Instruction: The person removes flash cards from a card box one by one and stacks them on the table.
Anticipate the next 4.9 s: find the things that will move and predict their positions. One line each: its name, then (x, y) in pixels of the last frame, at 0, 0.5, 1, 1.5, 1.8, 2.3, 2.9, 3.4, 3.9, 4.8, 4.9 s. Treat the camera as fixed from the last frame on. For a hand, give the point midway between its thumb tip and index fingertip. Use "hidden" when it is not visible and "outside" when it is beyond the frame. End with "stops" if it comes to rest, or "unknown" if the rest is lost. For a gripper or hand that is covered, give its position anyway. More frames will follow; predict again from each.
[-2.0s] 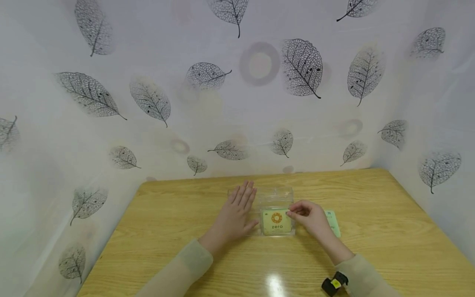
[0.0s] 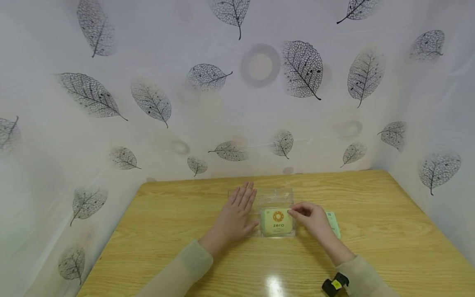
yellow "zero" flash card: (278, 221) (279, 220) (280, 219) (281, 217) (281, 216) (283, 215) (284, 215) (287, 215) (290, 214) (296, 213) (296, 213)
right hand: (289, 212) (290, 211) (290, 210) (291, 208) (292, 207) (293, 206) (295, 205) (297, 204) (300, 203) (307, 201) (308, 201)

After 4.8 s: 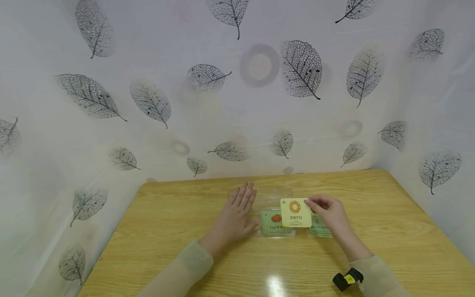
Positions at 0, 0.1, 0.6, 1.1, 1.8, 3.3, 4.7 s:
yellow "zero" flash card: (295, 213) (296, 213) (300, 212) (304, 213) (309, 213) (317, 216) (321, 220)
right hand: (307, 201) (307, 201) (311, 201) (315, 201) (320, 201) (329, 205) (332, 207)

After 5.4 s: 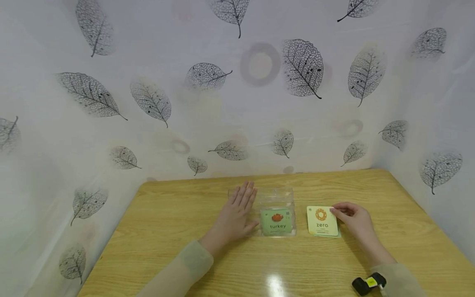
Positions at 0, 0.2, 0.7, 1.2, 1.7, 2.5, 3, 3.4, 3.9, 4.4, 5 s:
right hand: (333, 207) (333, 207) (333, 207) (333, 207) (334, 206) (335, 203) (334, 202) (331, 202) (326, 202) (322, 204) (316, 206)

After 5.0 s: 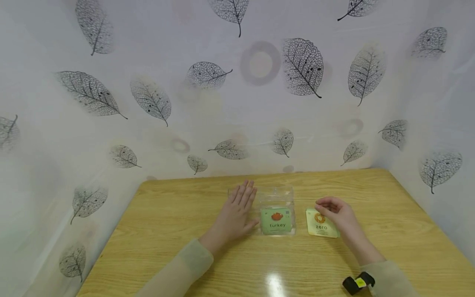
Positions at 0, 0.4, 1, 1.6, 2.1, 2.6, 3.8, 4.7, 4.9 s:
right hand: (316, 205) (312, 206) (309, 207) (302, 209) (298, 211) (295, 213) (291, 213) stops

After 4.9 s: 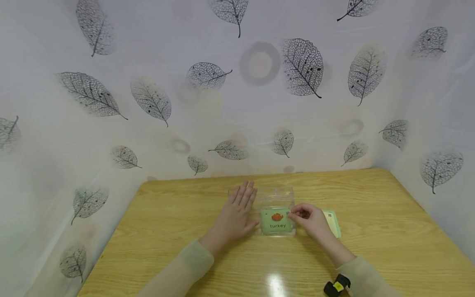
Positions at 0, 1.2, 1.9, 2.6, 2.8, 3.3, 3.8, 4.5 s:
green "turkey" flash card: (277, 221) (278, 220) (279, 219) (280, 218) (279, 217) (280, 216) (282, 214) (287, 214)
right hand: (290, 215) (289, 213) (291, 211) (292, 209) (291, 208) (292, 207) (294, 205) (299, 204)

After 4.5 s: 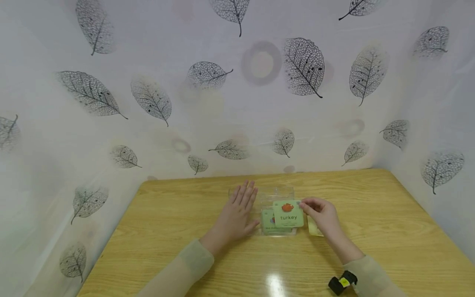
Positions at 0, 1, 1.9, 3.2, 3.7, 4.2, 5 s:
green "turkey" flash card: (288, 214) (294, 213) (299, 213) (307, 212) (312, 212) (315, 213) (318, 216)
right hand: (300, 204) (305, 203) (311, 202) (320, 201) (324, 201) (327, 203) (330, 206)

